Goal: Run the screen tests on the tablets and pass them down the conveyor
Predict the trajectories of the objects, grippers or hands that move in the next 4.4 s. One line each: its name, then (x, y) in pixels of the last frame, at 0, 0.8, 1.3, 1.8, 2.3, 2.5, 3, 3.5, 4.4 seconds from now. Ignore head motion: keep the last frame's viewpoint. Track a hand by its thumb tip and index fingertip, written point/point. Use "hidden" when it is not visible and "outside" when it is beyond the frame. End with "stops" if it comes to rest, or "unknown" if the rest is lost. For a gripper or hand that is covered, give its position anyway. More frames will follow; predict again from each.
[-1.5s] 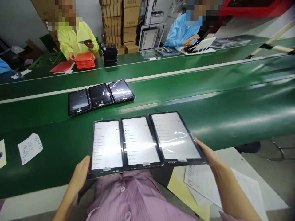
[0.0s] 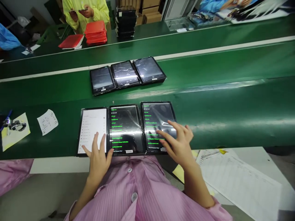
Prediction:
left hand: (110, 146)/(104, 134) (95, 143)/(86, 133) (128, 141)/(122, 128) (107, 135)/(97, 126) (93, 123)/(92, 113) (106, 119)/(108, 107) (105, 122)/(106, 116) (95, 115)/(97, 113) (113, 102)/(106, 109)
right hand: (161, 137)/(157, 132) (168, 135)/(168, 127) (157, 132)/(156, 123) (166, 134)/(170, 122) (152, 125)/(151, 120) (130, 118)/(129, 110) (130, 119)/(129, 111) (159, 109)/(158, 104) (174, 102)/(167, 105)

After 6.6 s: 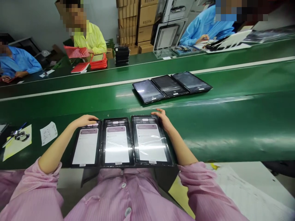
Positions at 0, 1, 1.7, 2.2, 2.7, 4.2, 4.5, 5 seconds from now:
left hand: (97, 121)/(98, 119) (101, 134)/(103, 126) (95, 132)/(97, 124) (88, 135)/(87, 122) (93, 134)/(88, 120) (77, 157)/(72, 150) (105, 168)/(99, 158) (104, 166)/(102, 160)
right hand: (157, 112)/(156, 109) (130, 131)/(132, 121) (142, 138)/(141, 128) (132, 146)/(133, 135) (160, 145)/(165, 133) (132, 164)/(136, 151) stops

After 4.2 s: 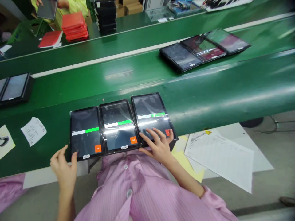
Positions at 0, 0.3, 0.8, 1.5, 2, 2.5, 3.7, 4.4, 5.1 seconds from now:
left hand: (78, 152)/(70, 146) (111, 155)/(103, 147) (110, 153)/(106, 149) (95, 158)/(80, 156) (87, 159)/(69, 154) (88, 159)/(69, 159) (112, 155)/(106, 148) (67, 155)/(65, 142) (97, 110)/(96, 109)
right hand: (138, 147)/(140, 133) (137, 146)/(139, 134) (137, 146)/(139, 134) (139, 147)/(142, 137) (139, 147)/(140, 141) (117, 155)/(115, 155) (149, 145)/(147, 134) (171, 106)/(169, 100) (161, 98)/(160, 99)

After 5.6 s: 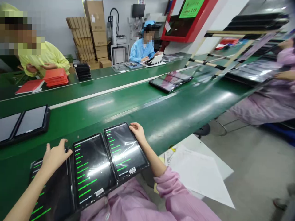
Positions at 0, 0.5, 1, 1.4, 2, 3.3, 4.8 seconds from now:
black tray of three tablets: (94, 168) (94, 168) (94, 168) (100, 167) (102, 112) stops
black tray of three tablets: (8, 128) (8, 128) (8, 128) (8, 128) (8, 128) (25, 134) (89, 166)
left hand: (69, 148)/(67, 142) (99, 140)/(103, 137) (96, 147)/(96, 139) (18, 220)/(33, 219) (71, 131)/(76, 129) (58, 143)/(56, 141) (22, 220)/(24, 211)

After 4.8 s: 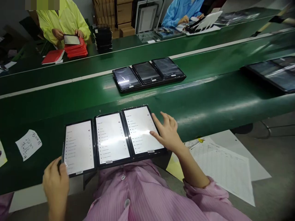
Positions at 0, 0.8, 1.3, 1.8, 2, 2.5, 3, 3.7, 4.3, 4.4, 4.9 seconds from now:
left hand: (64, 163)/(64, 158) (94, 159)/(76, 147) (108, 156)/(99, 143) (70, 162)/(62, 155) (72, 163)/(67, 154) (111, 152)/(104, 138) (71, 155)/(68, 146) (88, 135)/(85, 134) (78, 141)/(79, 139) (75, 139)/(77, 136) (82, 130)/(83, 125)
right hand: (148, 133)/(147, 119) (157, 136)/(150, 130) (142, 143)/(138, 136) (149, 138)/(146, 128) (148, 137)/(146, 128) (141, 135)/(140, 126) (153, 134)/(155, 123) (112, 129)/(108, 117) (136, 120)/(133, 111) (138, 118)/(136, 111) (119, 124)/(116, 116)

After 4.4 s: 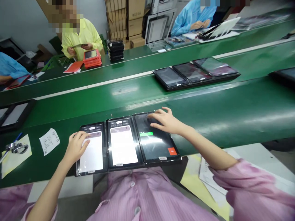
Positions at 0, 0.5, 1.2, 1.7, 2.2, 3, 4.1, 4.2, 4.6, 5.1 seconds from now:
left hand: (89, 139)/(91, 137) (95, 131)/(96, 127) (103, 119)/(103, 118) (104, 113)/(101, 123) (115, 114)/(111, 121) (132, 115)/(129, 112) (85, 135)/(89, 129) (84, 149)/(90, 144) (82, 127)/(83, 123) (82, 128)/(81, 125)
right hand: (150, 123)/(147, 116) (130, 128)/(127, 120) (160, 112)/(154, 115) (166, 109)/(158, 114) (161, 108)/(154, 108) (156, 99)/(156, 111) (141, 152)/(138, 136) (137, 165)/(135, 145) (126, 132)/(127, 120) (104, 125)/(108, 123)

